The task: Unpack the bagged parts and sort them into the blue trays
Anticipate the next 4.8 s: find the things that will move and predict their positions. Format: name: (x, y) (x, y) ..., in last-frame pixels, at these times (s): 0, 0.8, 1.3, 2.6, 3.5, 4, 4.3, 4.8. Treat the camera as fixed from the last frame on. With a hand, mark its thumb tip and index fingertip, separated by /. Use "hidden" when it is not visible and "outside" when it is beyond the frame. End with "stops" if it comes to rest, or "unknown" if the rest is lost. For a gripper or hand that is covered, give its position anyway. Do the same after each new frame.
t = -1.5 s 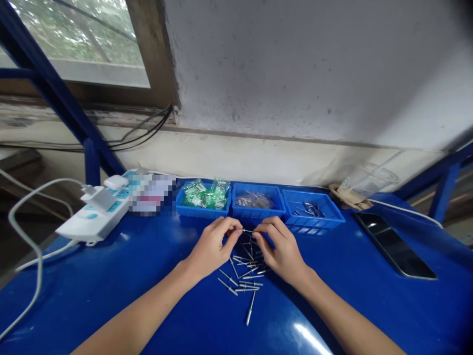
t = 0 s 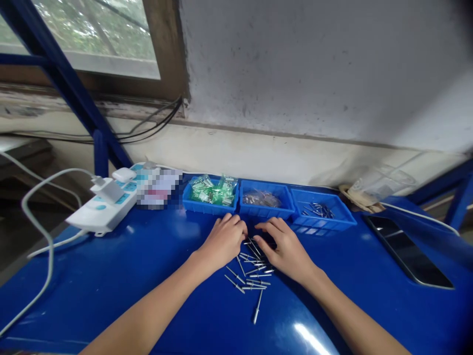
left hand: (242, 233)/(243, 239) (250, 228)/(254, 227) (251, 228)/(257, 229) (242, 226)/(245, 233) (246, 234)/(247, 239) (242, 236)/(243, 242) (241, 229)/(245, 234) (244, 227)/(247, 231)
right hand: (257, 238)/(254, 230) (264, 234)/(260, 234) (267, 234)/(261, 236) (261, 240)/(259, 236) (267, 232)/(265, 220) (264, 234)/(259, 226) (262, 237)/(258, 228) (264, 236)/(260, 234)

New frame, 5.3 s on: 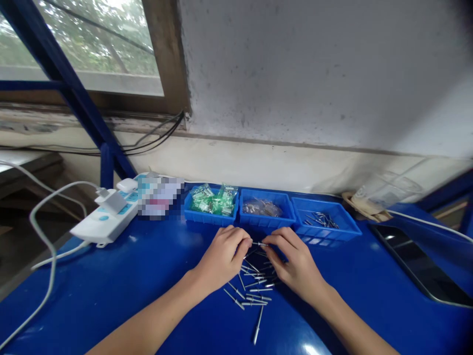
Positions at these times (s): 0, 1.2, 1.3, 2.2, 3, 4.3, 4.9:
right hand: (266, 246)/(261, 243) (267, 244)/(261, 244) (266, 246)/(261, 240) (289, 225)/(289, 218) (265, 246)/(260, 243) (259, 249)/(257, 251) (260, 246)/(259, 245)

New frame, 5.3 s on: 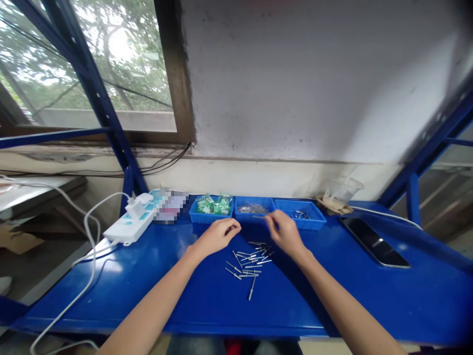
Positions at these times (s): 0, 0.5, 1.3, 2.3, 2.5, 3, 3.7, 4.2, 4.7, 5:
metal rivet: hidden (237, 246) (244, 231) hidden hidden hidden hidden hidden hidden hidden
metal rivet: hidden hidden hidden hidden hidden hidden hidden (246, 249) (245, 236) (246, 232)
left hand: (238, 230)/(241, 233) (233, 242)/(232, 246) (239, 230)/(239, 233) (241, 234)/(241, 242) (242, 229)/(241, 241) (243, 231)/(244, 233) (243, 231)/(244, 237) (241, 245)/(240, 249) (242, 232)/(241, 238) (241, 232)/(242, 235)
right hand: (268, 218)/(267, 222) (264, 220)/(264, 215) (250, 234)/(249, 235) (249, 239)/(247, 233) (255, 234)/(253, 233) (257, 231)/(255, 234) (253, 236)/(251, 235) (283, 210)/(285, 206) (252, 237)/(250, 238) (253, 235)/(252, 235)

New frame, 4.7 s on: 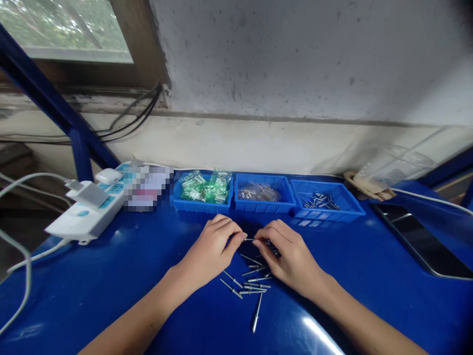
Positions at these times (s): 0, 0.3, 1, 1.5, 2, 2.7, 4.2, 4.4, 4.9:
metal rivet: hidden hidden (253, 259) (250, 240) hidden hidden hidden hidden hidden
metal rivet: hidden hidden hidden hidden (259, 262) (253, 238) hidden hidden hidden
metal rivet: hidden hidden hidden hidden hidden hidden (246, 247) (252, 243) (253, 240)
left hand: (243, 233)/(242, 242) (243, 234)/(244, 239) (246, 254)/(244, 259) (239, 235)/(248, 241) (254, 265)/(252, 264) (248, 238)/(248, 242) (236, 242)/(238, 247) (243, 236)/(244, 247) (246, 236)/(245, 246)
right hand: (260, 242)/(256, 242) (260, 240)/(260, 238) (304, 205)/(304, 200) (259, 244)/(254, 242) (326, 193)/(331, 188) (261, 239)/(257, 240) (255, 247)/(250, 237) (255, 247)/(251, 245) (261, 243)/(256, 242)

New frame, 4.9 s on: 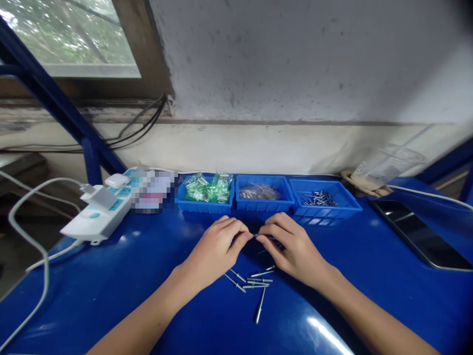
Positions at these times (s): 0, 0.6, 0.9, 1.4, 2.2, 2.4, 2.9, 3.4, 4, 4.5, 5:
pile of metal rivets: (256, 279) (256, 279) (256, 279) (256, 279) (256, 279) (256, 279) (256, 279) (270, 276) (264, 267) (260, 261) (248, 257)
metal rivet: hidden (244, 272) (248, 244) (253, 238) hidden hidden hidden hidden hidden hidden hidden
metal rivet: hidden hidden hidden hidden (260, 254) (247, 237) (257, 231) hidden hidden hidden hidden
metal rivet: hidden hidden hidden hidden hidden hidden hidden hidden (287, 254) (275, 247) (258, 229)
left hand: (248, 232)/(247, 241) (239, 262)/(239, 266) (242, 239)/(243, 249) (247, 236)/(247, 243) (250, 249)/(249, 258) (243, 231)/(243, 243) (252, 236)/(251, 236) (284, 306)/(281, 248) (265, 257)/(276, 248) (267, 246)/(272, 247) (249, 225)/(251, 232)
right hand: (262, 237)/(257, 237) (275, 217)/(273, 210) (255, 246)/(251, 235) (259, 237)/(256, 241) (287, 211)/(288, 201) (254, 248)/(250, 240) (268, 228)/(270, 236) (316, 192)/(314, 189) (293, 208)/(287, 206) (286, 246)/(287, 248) (264, 237)/(261, 230)

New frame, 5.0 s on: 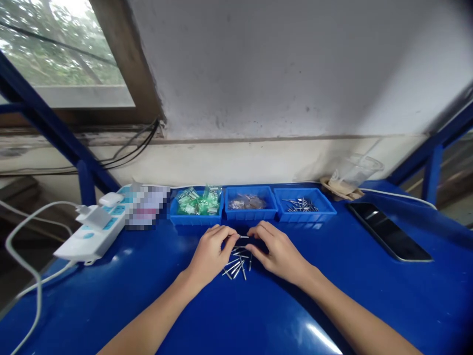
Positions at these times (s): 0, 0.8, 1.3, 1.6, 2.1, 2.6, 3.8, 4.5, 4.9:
left hand: (236, 233)/(238, 240) (231, 244)/(233, 242) (223, 234)/(227, 239) (226, 232)/(230, 238) (230, 233)/(237, 233) (235, 243)/(238, 236) (235, 255)/(233, 256) (230, 235)/(231, 240) (231, 251)/(229, 252)
right hand: (249, 244)/(247, 238) (302, 201)/(314, 186) (237, 238)/(234, 229) (243, 235)/(240, 235) (242, 236)/(242, 237) (253, 231)/(252, 232) (296, 198)/(301, 192) (243, 238)/(240, 239) (271, 214)/(271, 218)

